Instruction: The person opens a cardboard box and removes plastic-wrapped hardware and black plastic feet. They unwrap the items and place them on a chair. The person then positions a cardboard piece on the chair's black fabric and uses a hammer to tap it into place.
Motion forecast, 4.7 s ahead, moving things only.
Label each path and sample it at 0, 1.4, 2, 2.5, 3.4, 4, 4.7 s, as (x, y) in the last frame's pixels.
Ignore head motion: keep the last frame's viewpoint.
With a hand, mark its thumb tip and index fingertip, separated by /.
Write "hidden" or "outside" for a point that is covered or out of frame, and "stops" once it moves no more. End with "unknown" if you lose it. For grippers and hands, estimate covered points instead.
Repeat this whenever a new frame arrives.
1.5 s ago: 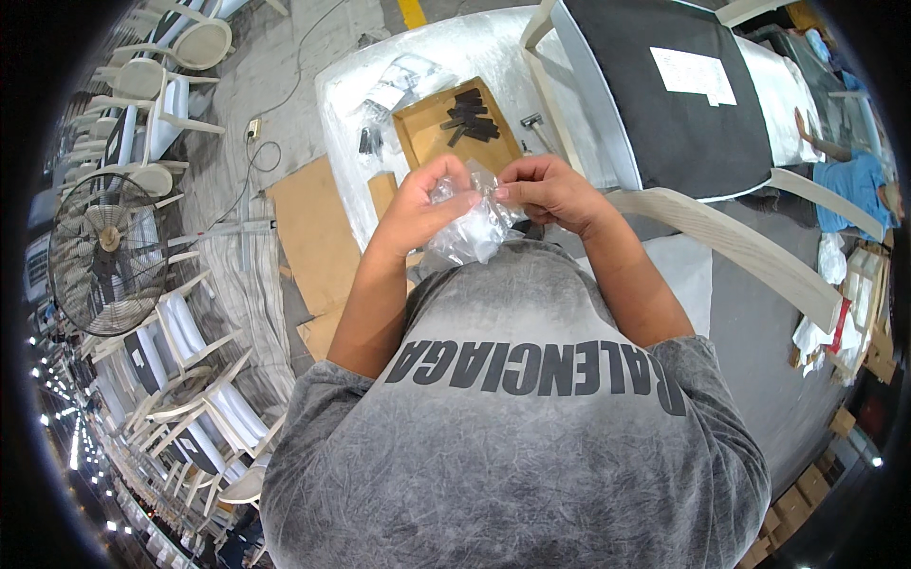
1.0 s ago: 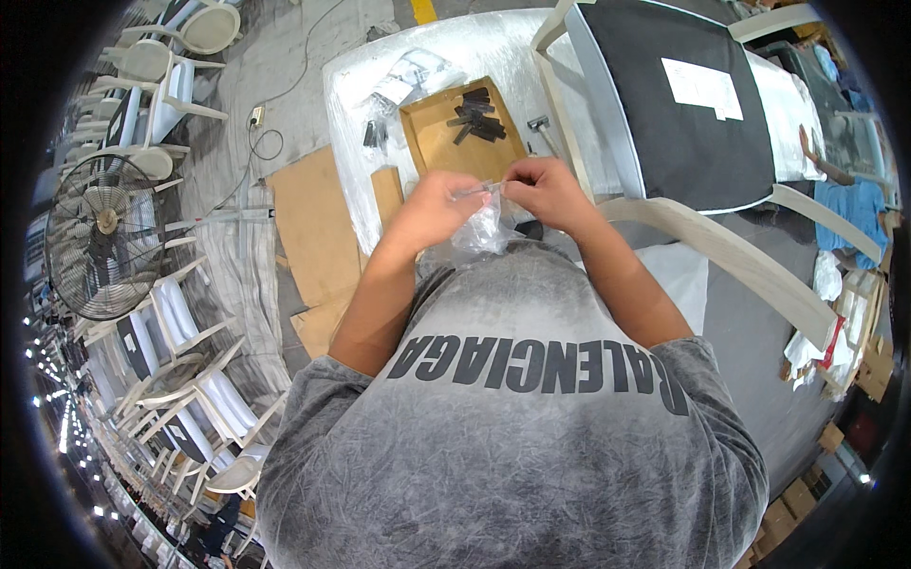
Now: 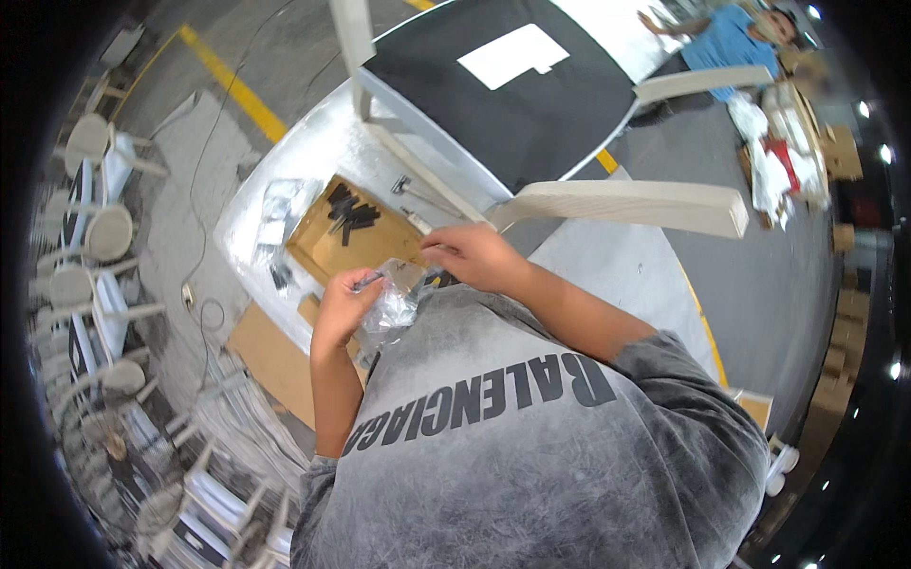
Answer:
clear plastic hardware bag: (390, 303) (393, 294) (393, 298) (414, 294) stops
left hand: (386, 282)/(385, 287) (378, 277)/(375, 280) (373, 281)/(373, 285) (391, 285)/(390, 291) (406, 284)/(405, 284) stops
right hand: (436, 258)/(431, 242) (387, 264)/(389, 255) (372, 261)/(378, 258) (397, 266)/(400, 264) (412, 262)/(414, 260) stops

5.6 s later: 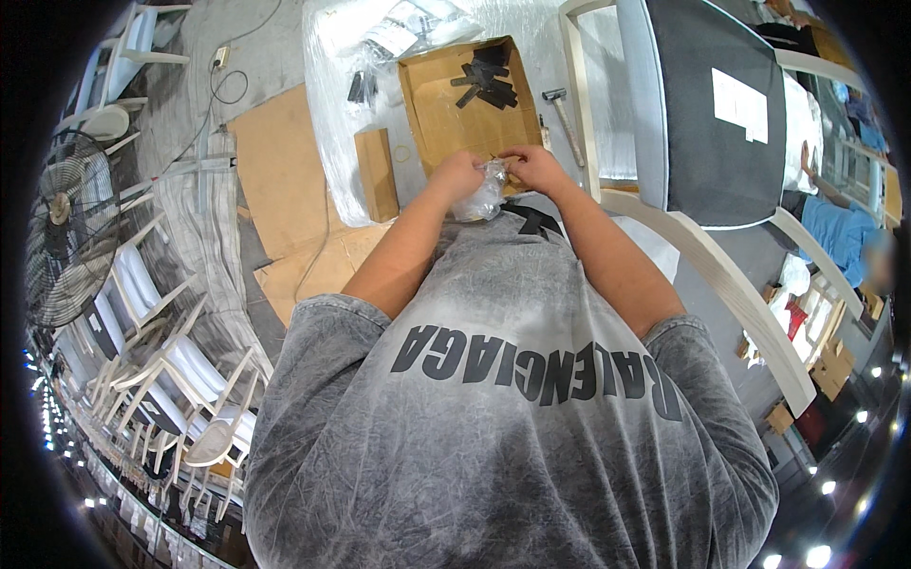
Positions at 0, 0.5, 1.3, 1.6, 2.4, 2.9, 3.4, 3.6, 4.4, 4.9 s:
clear plastic hardware bag: (481, 193) (475, 194) (493, 202) (499, 200) (485, 191) (486, 187) (471, 180) (475, 173) (498, 187) (502, 192)
left hand: (483, 174)/(481, 168) (477, 174)/(479, 167) (482, 180)/(483, 183) (489, 179)/(491, 183) (475, 177)/(476, 179) (478, 176)/(483, 179) (467, 165)/(477, 160) (470, 158)/(481, 154) (490, 173)/(499, 176) (498, 174)/(504, 172)
right hand: (504, 166)/(500, 155) (499, 169)/(500, 166) (497, 159)/(502, 154) (506, 148)/(513, 149) (503, 160)/(511, 165) (508, 160)/(510, 170) (536, 149)/(530, 162) (516, 161)/(515, 167) (515, 167)/(520, 172) (517, 168)/(524, 174)

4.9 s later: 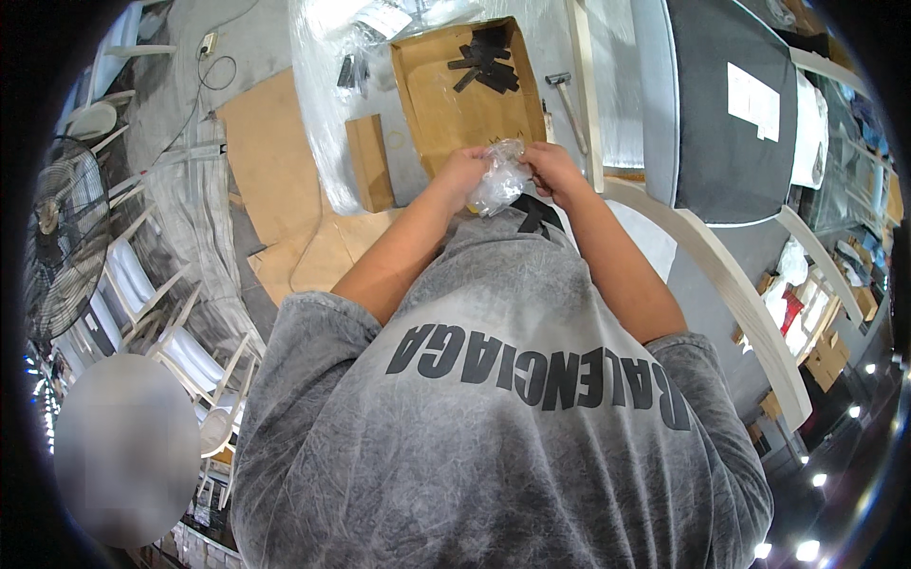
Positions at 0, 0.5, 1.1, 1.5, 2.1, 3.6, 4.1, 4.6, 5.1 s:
clear plastic hardware bag: (501, 178) (506, 163) (511, 199) (517, 198) (499, 194) (491, 162) (480, 150) (447, 96) (459, 116)
left hand: (496, 159)/(502, 157) (496, 146)/(500, 136) (519, 163)/(515, 139) (519, 167)/(515, 159) (492, 167)/(490, 165) (471, 148)/(481, 143) (432, 112)/(468, 115) (424, 92)/(461, 79) (464, 93)/(491, 107)
right hand: (517, 154)/(524, 160) (563, 144)/(567, 137) (541, 157)/(542, 148) (546, 162)/(548, 157) (496, 149)/(507, 148) (540, 125)/(543, 137) (522, 144)/(522, 149) (570, 107)/(568, 113) (479, 136)/(482, 133)

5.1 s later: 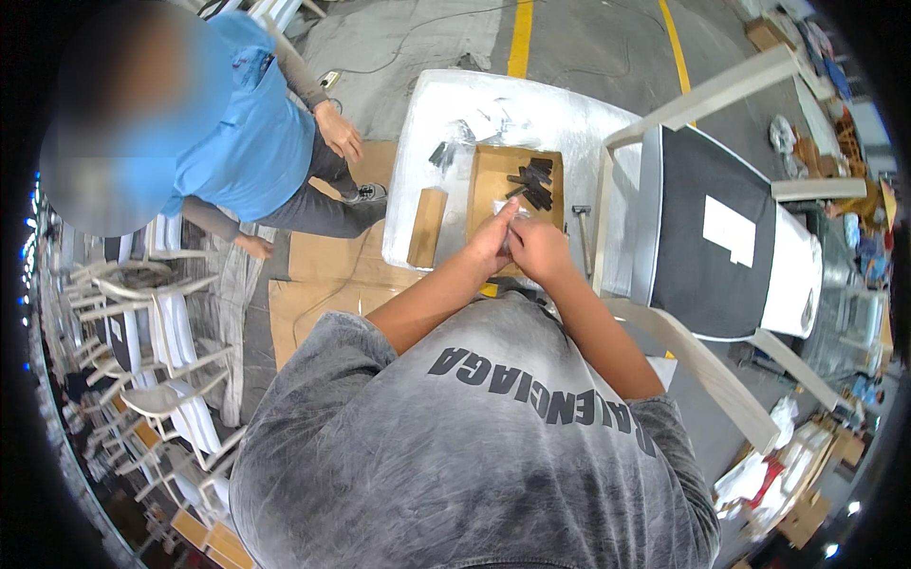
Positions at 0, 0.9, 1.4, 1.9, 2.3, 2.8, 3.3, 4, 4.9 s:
clear plastic hardware bag: (508, 212) (560, 380) (574, 436) (527, 450) (552, 447) (688, 371) (734, 380) hidden hidden
left hand: (518, 196)/(532, 215) (570, 309)/(587, 269) (588, 363)/(587, 341) (557, 388)/(551, 374) (593, 379)/(588, 367) (597, 363)/(587, 356) (688, 384)/(681, 382) (776, 325)/(782, 309) (669, 373)/(661, 379)
right hand: (518, 230)/(521, 229) (590, 282)/(569, 272) (600, 431)/(587, 434) (543, 447)/(536, 445) (572, 446)/(562, 447) (704, 367)/(698, 371) (744, 375)/(739, 376) (754, 302)/(752, 302) (758, 342)/(755, 350)

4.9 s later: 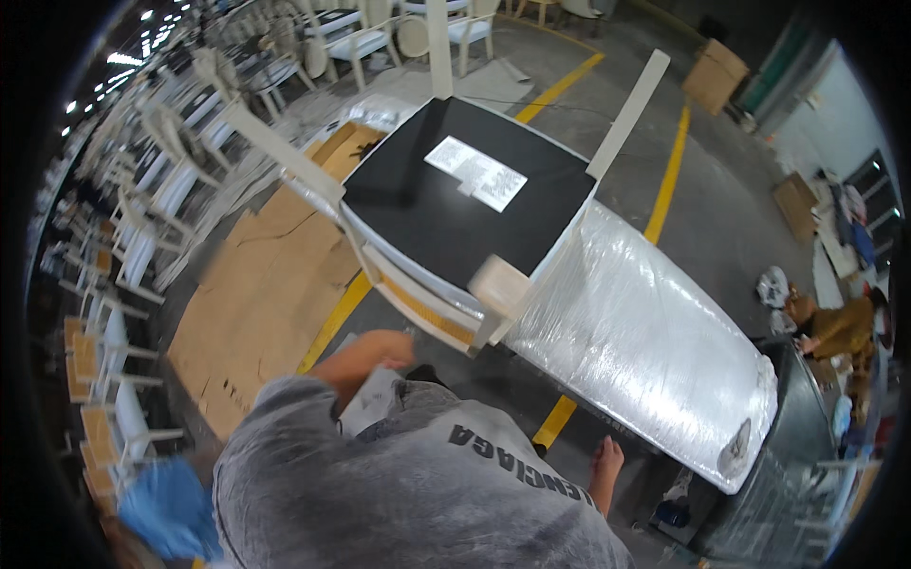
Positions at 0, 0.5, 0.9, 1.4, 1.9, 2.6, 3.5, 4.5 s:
small hammer: (380, 192) (380, 192) (380, 192) (380, 192) (397, 195) hidden hidden (457, 225)
small black nameplate: hidden hidden hidden hidden (326, 167) (336, 148) (416, 177) (449, 170)
left hand: (410, 362)/(399, 365) (306, 176)/(300, 161) (304, 181)/(307, 178) (362, 164)/(366, 159) (323, 177)/(324, 178) (331, 156)/(336, 155) (351, 145)/(354, 145) (339, 183)/(336, 186)
right hand: (607, 433)/(600, 443) (487, 292)/(510, 278) (493, 364)/(503, 372) (359, 348)/(360, 363) (387, 197)/(397, 202) (323, 286)/(332, 289) (429, 183)/(430, 189) (462, 175)/(464, 181)

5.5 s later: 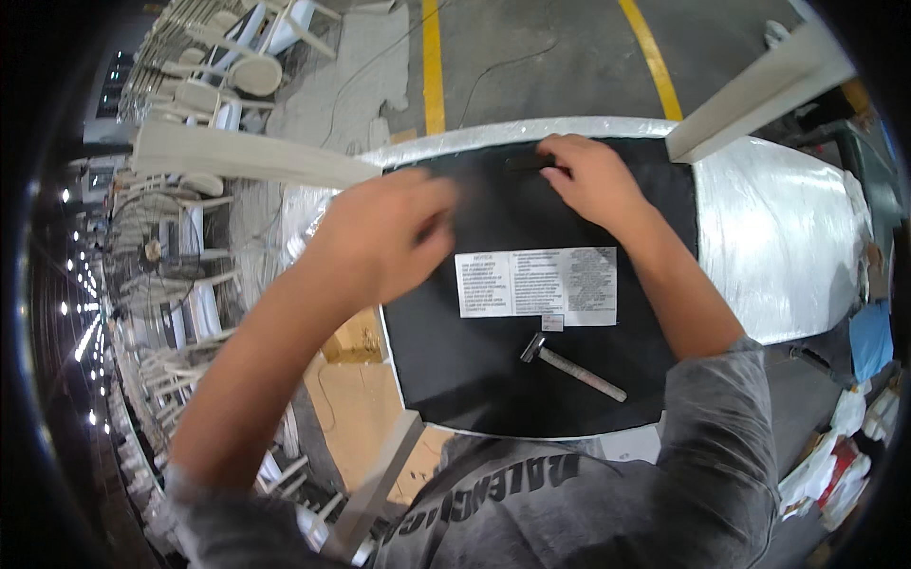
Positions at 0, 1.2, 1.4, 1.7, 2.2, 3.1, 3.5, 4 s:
folded brown cardboard strip: hidden (309, 317) (318, 325) (301, 328) (340, 294) (583, 126) (584, 148) (581, 150)
left hand: (430, 237)/(423, 228) (306, 335)/(299, 330) (308, 339)/(304, 337) (312, 332)/(301, 341) (329, 259)/(320, 250) (501, 169)/(505, 148) (518, 166)/(521, 150) (514, 161)/(515, 147)
right hand: (551, 173)/(550, 157) (605, 190)/(608, 191) (602, 185)/(606, 188) (592, 193)/(593, 193) (564, 200)/(570, 196) (613, 144)/(599, 101) (602, 160)/(600, 132) (594, 147)/(605, 133)

